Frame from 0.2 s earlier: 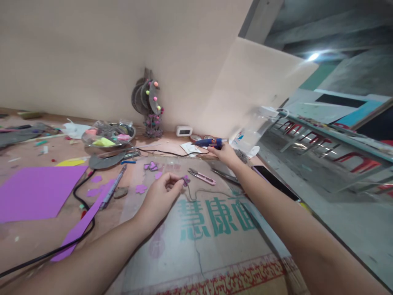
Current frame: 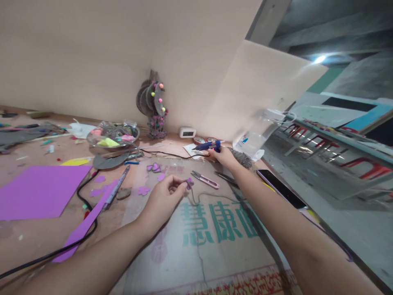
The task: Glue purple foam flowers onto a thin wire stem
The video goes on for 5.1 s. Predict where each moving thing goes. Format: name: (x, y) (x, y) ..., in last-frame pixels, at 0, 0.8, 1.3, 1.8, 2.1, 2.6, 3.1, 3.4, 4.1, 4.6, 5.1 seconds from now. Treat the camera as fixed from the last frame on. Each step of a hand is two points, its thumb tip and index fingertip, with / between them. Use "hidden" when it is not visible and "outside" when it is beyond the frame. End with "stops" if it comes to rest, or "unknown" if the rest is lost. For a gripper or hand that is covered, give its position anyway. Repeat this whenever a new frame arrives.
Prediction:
left hand: (186, 184)/(186, 187) (185, 183)/(184, 186) (185, 184)/(185, 187) (186, 183)/(184, 186) (184, 182)/(183, 186) (185, 182)/(184, 185) (187, 184)/(186, 188) (188, 185)/(188, 189) (190, 188)/(194, 187) (192, 189)/(196, 188) (190, 187)/(194, 190)
right hand: (208, 150)/(210, 152) (195, 198)/(197, 184) (197, 184)/(197, 188) (196, 191)/(196, 180) (194, 189)/(203, 184) (199, 185)/(195, 185) (199, 183)/(196, 179) (200, 183)/(199, 187) (196, 180)/(198, 185) (194, 183)/(197, 186) (196, 183)/(193, 183)

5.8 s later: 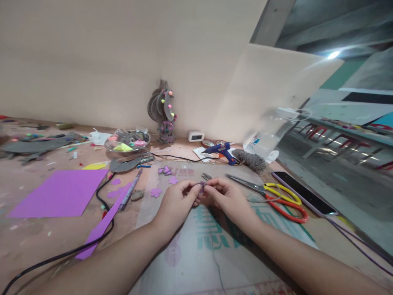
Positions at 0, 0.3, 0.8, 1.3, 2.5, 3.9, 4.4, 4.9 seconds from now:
right hand: (204, 187)/(204, 189) (205, 188)/(205, 190) (206, 186)/(199, 185) (205, 185)/(207, 191) (207, 186)/(208, 190) (219, 176)/(221, 183) (203, 192)/(202, 189) (205, 191)/(206, 195)

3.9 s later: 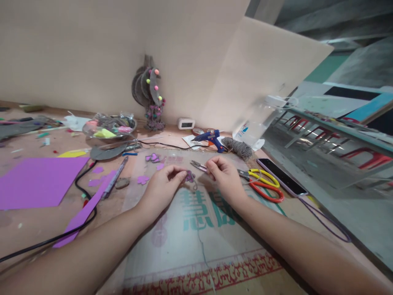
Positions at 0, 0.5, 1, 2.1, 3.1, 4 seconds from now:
left hand: (186, 172)/(188, 173) (185, 171)/(187, 175) (189, 172)/(189, 172) (187, 172)/(188, 177) (189, 175)/(189, 178) (190, 174)/(188, 181)
right hand: (206, 161)/(208, 168) (190, 177)/(189, 174) (192, 176)/(193, 180) (194, 174)/(193, 180) (204, 166)/(199, 157) (212, 143)/(213, 139)

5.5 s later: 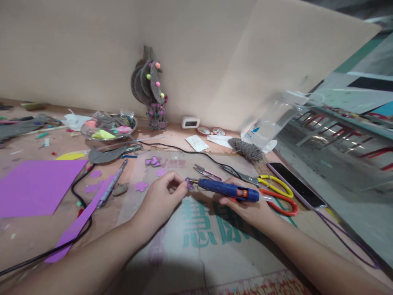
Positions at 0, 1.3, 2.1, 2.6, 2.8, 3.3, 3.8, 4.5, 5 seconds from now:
blue hot glue gun: (227, 190) (230, 189) (214, 137) stops
purple foam flower on thin stem: (189, 184) (189, 183) (191, 183) (191, 182) (194, 183) (193, 184) (192, 184) (195, 186) (197, 188)
left hand: (186, 183)/(184, 190) (186, 181)/(185, 188) (189, 181)/(187, 188) (189, 182)/(187, 187) (189, 183)/(188, 188) (190, 183)/(189, 189) (190, 184)/(190, 189) (192, 185)/(192, 191) (194, 190)/(195, 194)
right hand: (219, 197)/(225, 195) (221, 197)/(225, 196) (211, 142)/(215, 144) (208, 175)/(203, 163) (201, 183)/(196, 172) (200, 191)/(197, 182) (198, 193)/(194, 185) (201, 185)/(196, 187) (199, 185)/(197, 189)

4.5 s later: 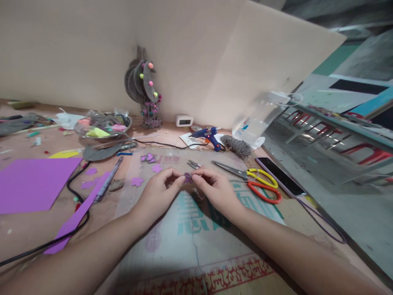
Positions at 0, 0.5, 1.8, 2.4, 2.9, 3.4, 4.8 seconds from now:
pink thread snips: (195, 165) (195, 165) (195, 165) (195, 165) (195, 165) (201, 171) (195, 177)
right hand: (193, 177)/(189, 179) (192, 178)/(190, 181) (209, 165)/(205, 173) (195, 179)/(195, 184) (187, 200)/(190, 197) (201, 174)/(201, 161) (205, 181)/(195, 169)

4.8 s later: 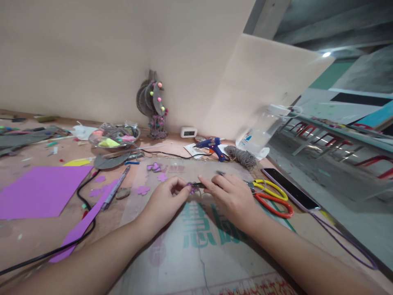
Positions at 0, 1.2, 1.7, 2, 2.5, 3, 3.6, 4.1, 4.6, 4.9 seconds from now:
pink thread snips: (201, 185) (204, 183) (202, 184) (200, 184) (201, 184) (207, 169) (205, 183) (200, 184) (199, 185) (202, 187)
right hand: (210, 190)/(200, 178) (210, 188)/(202, 176) (207, 190)/(201, 177) (207, 190)/(200, 178) (210, 190)/(200, 179) (212, 171)/(205, 162) (213, 187)/(203, 175) (213, 190)/(200, 176) stops

